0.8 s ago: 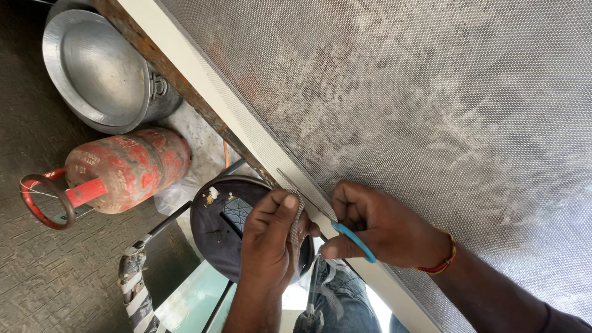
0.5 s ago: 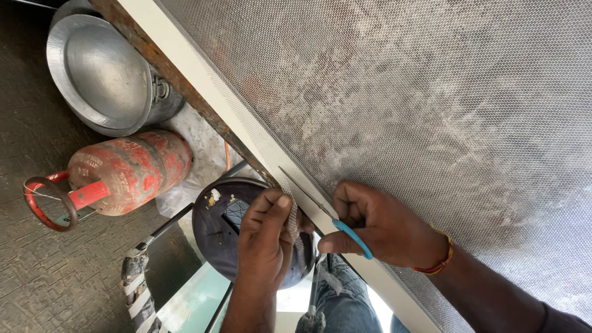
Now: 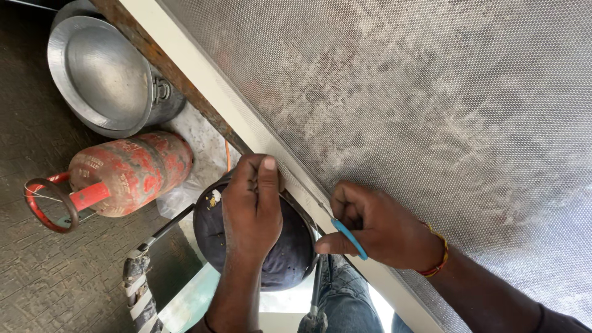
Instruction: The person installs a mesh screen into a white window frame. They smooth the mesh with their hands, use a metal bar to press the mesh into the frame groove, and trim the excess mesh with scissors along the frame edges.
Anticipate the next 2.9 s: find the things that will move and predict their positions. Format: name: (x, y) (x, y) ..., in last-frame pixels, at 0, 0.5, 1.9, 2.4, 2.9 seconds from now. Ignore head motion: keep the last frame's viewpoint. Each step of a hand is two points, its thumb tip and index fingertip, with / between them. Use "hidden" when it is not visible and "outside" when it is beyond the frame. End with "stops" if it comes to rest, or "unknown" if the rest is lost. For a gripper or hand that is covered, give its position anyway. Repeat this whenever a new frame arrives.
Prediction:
blue-handled scissors: (331, 217) (312, 199) (306, 192) (301, 192) (306, 198)
narrow strip of wire mesh: (282, 183) (283, 181) (280, 177) (272, 174) (269, 174)
left hand: (268, 160)/(275, 172) (268, 169)/(279, 177) (266, 167)/(275, 174) (255, 153)/(265, 168) (258, 156)/(266, 169)
right hand: (323, 250)/(345, 225) (305, 230)/(332, 206) (296, 221)/(326, 203) (290, 220)/(323, 205) (296, 230)/(322, 212)

